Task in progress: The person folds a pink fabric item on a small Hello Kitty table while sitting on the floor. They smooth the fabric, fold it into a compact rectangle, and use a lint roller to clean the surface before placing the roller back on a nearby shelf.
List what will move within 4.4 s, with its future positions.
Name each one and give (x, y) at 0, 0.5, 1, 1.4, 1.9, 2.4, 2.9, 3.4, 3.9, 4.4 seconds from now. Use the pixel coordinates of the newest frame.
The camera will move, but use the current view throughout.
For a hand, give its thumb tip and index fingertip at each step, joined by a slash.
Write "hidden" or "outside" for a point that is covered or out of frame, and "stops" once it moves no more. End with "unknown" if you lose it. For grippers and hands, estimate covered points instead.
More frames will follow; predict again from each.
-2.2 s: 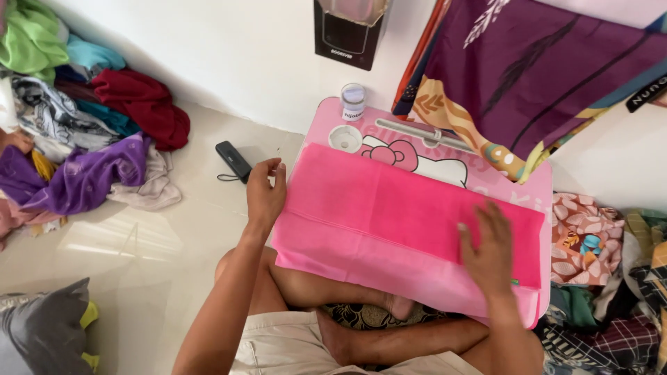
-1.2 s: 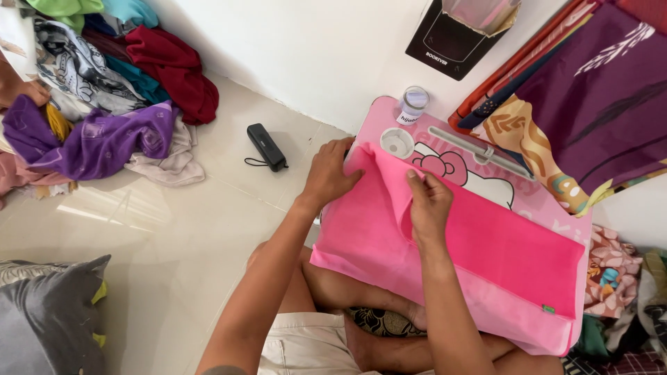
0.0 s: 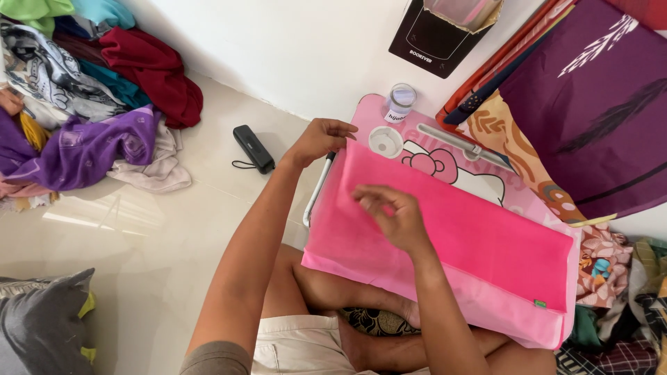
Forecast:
pink gradient fabric: (440, 246) (434, 238) (414, 229) (423, 236) (423, 232) (423, 232) (423, 232) (423, 232) (423, 232) (422, 225)
blue lint roller: hidden hidden outside outside outside outside (445, 187) (552, 251) (403, 193) (420, 200)
left hand: (347, 145)/(356, 130) (361, 159)/(362, 137) (377, 180)/(363, 144) (375, 180)/(357, 146) (358, 182)/(345, 142) (361, 180)/(349, 143) (366, 182)/(352, 151) (360, 188)/(346, 154) (324, 179)/(308, 164) (321, 186)/(321, 181)
right hand: (369, 198)/(365, 189) (489, 233)/(489, 221) (523, 247)/(541, 232) (594, 292)/(602, 277) outside outside (463, 201)/(465, 187) (573, 262)/(572, 250) (419, 205)/(418, 188) (439, 213)/(436, 197)

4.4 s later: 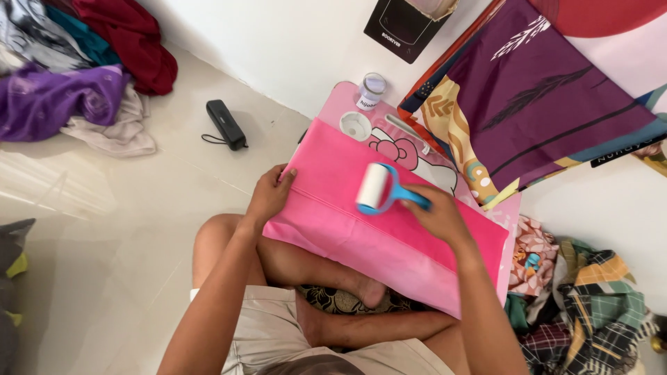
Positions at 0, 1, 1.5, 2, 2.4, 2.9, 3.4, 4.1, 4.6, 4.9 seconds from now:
pink gradient fabric: (388, 219) (385, 225) (386, 223) (391, 229) (394, 214) (404, 215) stops
blue lint roller: (388, 191) (320, 146) (311, 131) (315, 156) (366, 147) (516, 227) (419, 181) (546, 263) (424, 174) (518, 224)
left hand: (297, 170)/(297, 167) (289, 172)/(292, 168) (288, 171)/(292, 168) (281, 171)/(295, 179) (326, 159)/(323, 135) (345, 164)/(332, 135) (357, 165)/(341, 138) (359, 166)/(342, 139) (358, 161)/(342, 134) (355, 163)/(341, 131)
right hand: (404, 202)/(402, 189) (337, 158)/(334, 141) (327, 145)/(323, 130) (335, 168)/(328, 151) (380, 159)/(376, 143) (523, 239)/(526, 227) (428, 192)/(427, 178) (548, 276)/(545, 260) (434, 182)/(430, 170) (517, 233)/(517, 220)

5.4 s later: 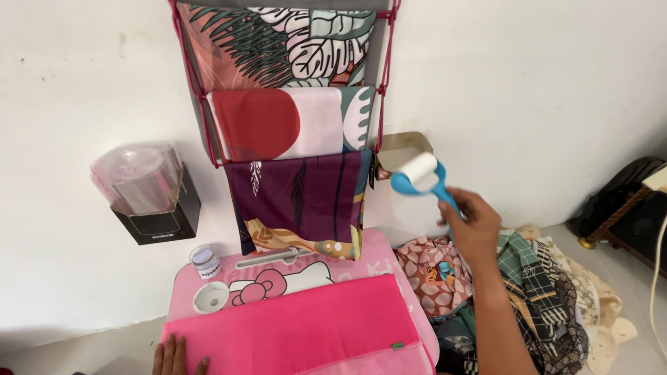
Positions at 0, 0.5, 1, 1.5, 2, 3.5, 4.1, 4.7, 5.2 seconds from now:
pink gradient fabric: (294, 339) (294, 339) (293, 351) (287, 355) (283, 364) (287, 354) (287, 365) (284, 337) (281, 342)
blue lint roller: (429, 182) (408, 164) (415, 193) stops
left hand: (205, 354)/(180, 336) (211, 348)/(186, 327) (221, 343)/(194, 322) (228, 340)/(209, 318) outside outside outside (142, 341)/(143, 348) outside/(134, 369)
right hand: (442, 205)/(446, 191) (413, 176)/(419, 166) (389, 288)/(389, 275) (343, 306)/(348, 282) (425, 338)/(442, 324) outside outside (385, 283)/(385, 284) (390, 321)/(403, 290)

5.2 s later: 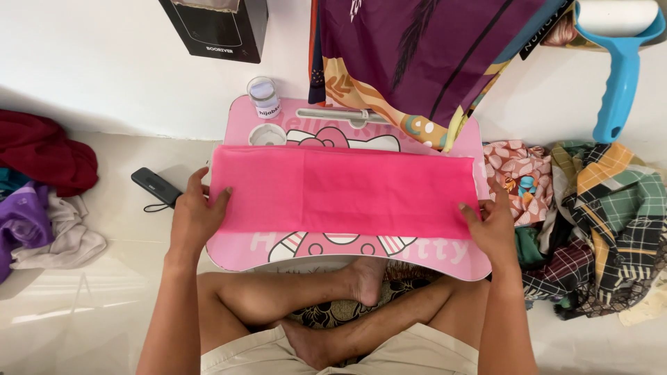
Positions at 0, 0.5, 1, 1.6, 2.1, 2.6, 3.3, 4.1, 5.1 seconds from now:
pink gradient fabric: (344, 192) (347, 202) (348, 208) (347, 207) (348, 211) (348, 207) (348, 203) (341, 199) (343, 196)
left hand: (228, 190)/(205, 173) (222, 214)/(209, 193) (222, 212)/(209, 190) (237, 170)/(231, 153) (233, 161)/(230, 160) (313, 173)/(315, 161) (323, 164)/(324, 158) (342, 191)/(338, 164) (351, 202)/(349, 174)
right hand: (463, 207)/(490, 181) (473, 233)/(488, 207) (471, 237)/(482, 215) (456, 186)/(459, 168) (460, 182)/(462, 180) (397, 177)/(394, 170) (375, 168)/(377, 163) (426, 194)/(438, 168) (396, 204)/(410, 175)

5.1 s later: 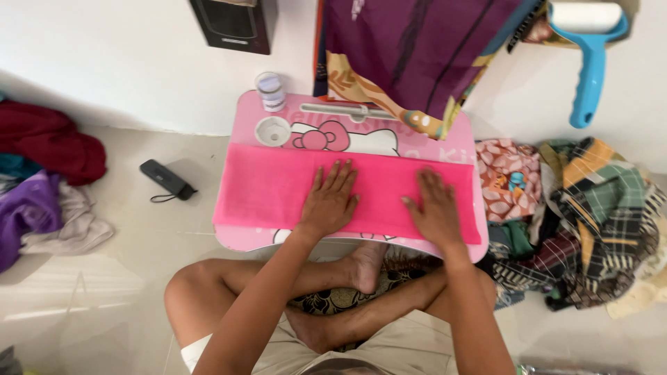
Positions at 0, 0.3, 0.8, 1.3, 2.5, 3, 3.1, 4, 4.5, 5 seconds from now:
pink gradient fabric: (348, 194) (348, 195) (351, 192) (355, 199) (344, 221) stops
blue lint roller: (592, 48) (592, 48) (592, 48) (592, 48) (440, 154) (435, 188) (465, 196) (447, 230) (385, 209) (502, 239)
left hand: (358, 198)/(355, 172) (307, 185)/(300, 162) (265, 172)/(254, 150) (263, 177)/(250, 149) (256, 184)/(242, 159) (246, 190)/(231, 165) (244, 190)/(230, 165) (246, 189)/(233, 164) (268, 174)/(254, 150) (273, 171)/(259, 143)
right hand: (400, 200)/(414, 172) (416, 199)/(431, 175) (421, 196)/(437, 171) (472, 198)/(491, 179) (469, 160)/(472, 154) (454, 188)/(457, 183) (483, 196)/(488, 192) (465, 230)/(469, 226) (406, 210)/(408, 203) (524, 235)/(529, 242)

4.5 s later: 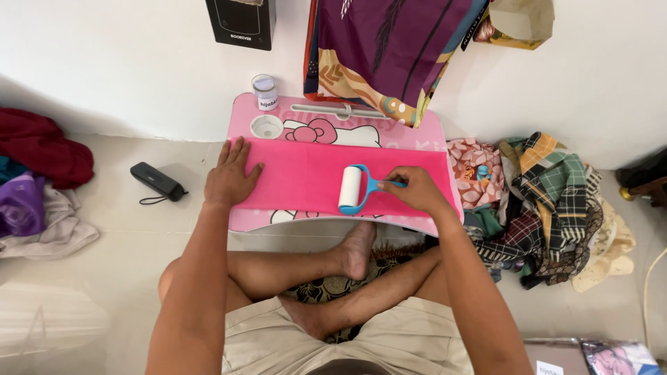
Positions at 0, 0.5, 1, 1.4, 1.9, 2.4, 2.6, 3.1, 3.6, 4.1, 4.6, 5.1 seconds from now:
pink gradient fabric: (338, 179) (338, 179) (338, 179) (338, 179) (338, 179) (338, 179) (346, 215) (339, 216) stops
blue lint roller: (365, 187) (461, 204) (354, 196) (257, 202) (315, 183) (315, 195) (270, 192) (286, 179) (266, 178) (316, 149) (322, 177) (455, 193)
left hand: (262, 164)/(248, 146) (268, 159)/(254, 138) (245, 153)/(233, 139) (196, 243)/(190, 223) (307, 255)/(305, 236) (380, 233)/(364, 205) (371, 238)/(361, 218) (374, 241)/(365, 212) (375, 244)/(370, 209) (301, 209)/(300, 191) (272, 191)/(259, 170) (268, 194)/(253, 170)
right hand: (382, 187)/(384, 182) (478, 201)/(482, 207) (366, 194)/(369, 188) (273, 206)/(270, 191) (326, 191)/(324, 177) (324, 199)/(320, 188) (283, 199)/(279, 189) (294, 189)/(287, 175) (275, 184)/(272, 174) (331, 152)/(332, 149) (334, 177)/(336, 172) (466, 191)/(469, 195)

